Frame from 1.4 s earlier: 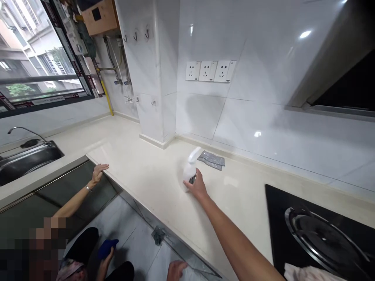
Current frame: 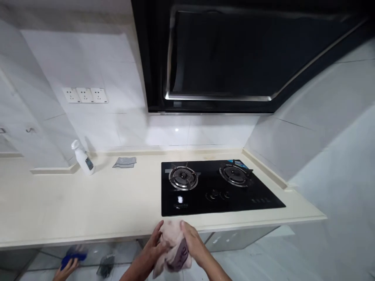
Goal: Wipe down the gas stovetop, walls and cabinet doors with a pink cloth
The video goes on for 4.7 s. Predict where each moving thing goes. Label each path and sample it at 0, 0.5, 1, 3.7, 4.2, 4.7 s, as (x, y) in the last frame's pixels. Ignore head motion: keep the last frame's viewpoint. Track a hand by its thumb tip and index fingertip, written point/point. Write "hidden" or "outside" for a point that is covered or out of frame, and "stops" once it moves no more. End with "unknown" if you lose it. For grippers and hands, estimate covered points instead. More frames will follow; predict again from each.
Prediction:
pink cloth: (173, 247) (206, 243) (226, 249) (160, 192) (168, 230) (188, 273)
left hand: (163, 240)/(166, 224) (189, 219)/(188, 218) (200, 239)/(192, 247) unknown
right hand: (181, 221)/(172, 228) (218, 237)/(204, 220) (218, 236)/(212, 232) (165, 193)/(164, 187) (174, 232)/(174, 227) outside/(191, 258)

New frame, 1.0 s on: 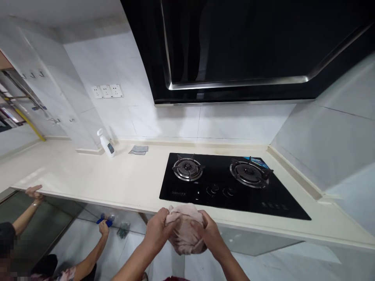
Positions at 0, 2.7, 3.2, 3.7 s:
pink cloth: (186, 229) (157, 177) (157, 208) (153, 239)
right hand: (192, 221)/(193, 218) (165, 179)/(165, 174) (166, 212)/(168, 209) (170, 254)/(169, 234)

